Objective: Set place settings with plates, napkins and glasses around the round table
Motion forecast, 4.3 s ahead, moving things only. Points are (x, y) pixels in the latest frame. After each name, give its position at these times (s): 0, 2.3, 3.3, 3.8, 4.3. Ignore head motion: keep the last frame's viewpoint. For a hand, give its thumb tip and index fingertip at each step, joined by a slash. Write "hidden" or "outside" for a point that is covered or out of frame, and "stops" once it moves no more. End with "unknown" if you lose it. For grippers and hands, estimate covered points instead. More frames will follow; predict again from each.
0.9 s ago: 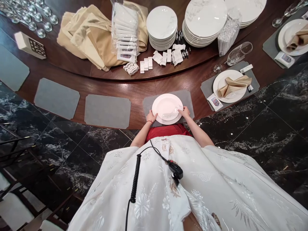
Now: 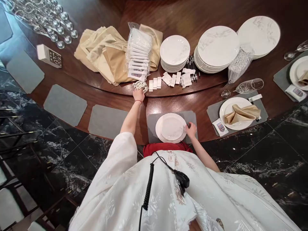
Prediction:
black chopsticks: hidden hidden hidden (195, 77) (195, 86)
left hand: (145, 92)/(144, 92) (154, 127)/(153, 124) (149, 128)/(150, 129) (149, 127)/(151, 128) (146, 125)/(151, 127)
right hand: (187, 126)/(187, 124) (196, 119)/(198, 116) (194, 79)/(194, 79) (196, 83)/(196, 82) (195, 92)/(195, 92)

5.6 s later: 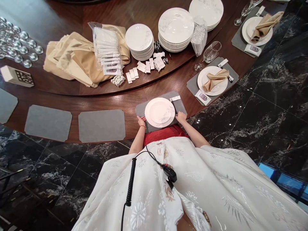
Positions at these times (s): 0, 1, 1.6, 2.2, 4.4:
left hand: (136, 116)/(144, 116) (147, 119)/(147, 119) (147, 119)/(146, 119) (147, 119)/(147, 119) (145, 121)/(144, 123)
right hand: (177, 116)/(178, 115) (179, 100)/(178, 98) (179, 104)/(180, 103) (176, 115)/(177, 114) (193, 30)/(198, 28)

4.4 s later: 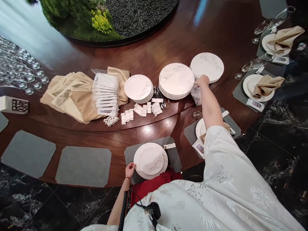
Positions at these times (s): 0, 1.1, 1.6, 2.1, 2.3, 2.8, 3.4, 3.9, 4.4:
wet wipe packet: hidden hidden hidden hidden hidden hidden (112, 112) (127, 154) (139, 166)
left hand: (136, 163)/(135, 163) (139, 157)/(139, 156) unknown
right hand: (195, 81)/(200, 79) (178, 165)/(178, 166) (180, 159)/(181, 160) (163, 110)/(162, 109) (166, 104)/(166, 102) (169, 106)/(171, 104) (168, 109)/(169, 104) (154, 130)/(152, 125) (168, 152)/(170, 148)

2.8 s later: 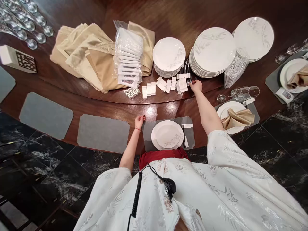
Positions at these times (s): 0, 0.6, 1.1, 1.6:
wet wipe packet: hidden (128, 83) (142, 128) (151, 140)
left hand: (143, 115)/(143, 115) (126, 79)/(125, 82) (141, 127)/(138, 125) (149, 141)/(147, 136)
right hand: (190, 84)/(192, 82) (190, 87)/(191, 82) (173, 108)/(171, 103) (181, 131)/(183, 127)

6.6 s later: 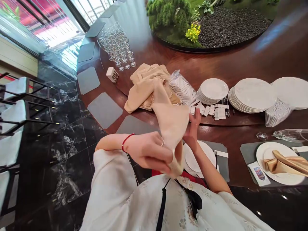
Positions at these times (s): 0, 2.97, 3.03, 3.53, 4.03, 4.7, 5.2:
beige cloth napkin: (171, 125) hidden outside outside (91, 179) (127, 128) (134, 118)

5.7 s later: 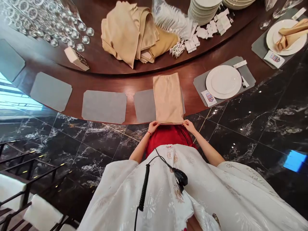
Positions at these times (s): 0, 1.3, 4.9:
beige cloth napkin: (168, 99) (166, 101) (174, 114)
left hand: (161, 123)/(159, 124) (153, 114)/(151, 115) (167, 111)/(171, 110)
right hand: (181, 122)/(184, 123) (184, 111)/(184, 112) (177, 106)/(175, 107)

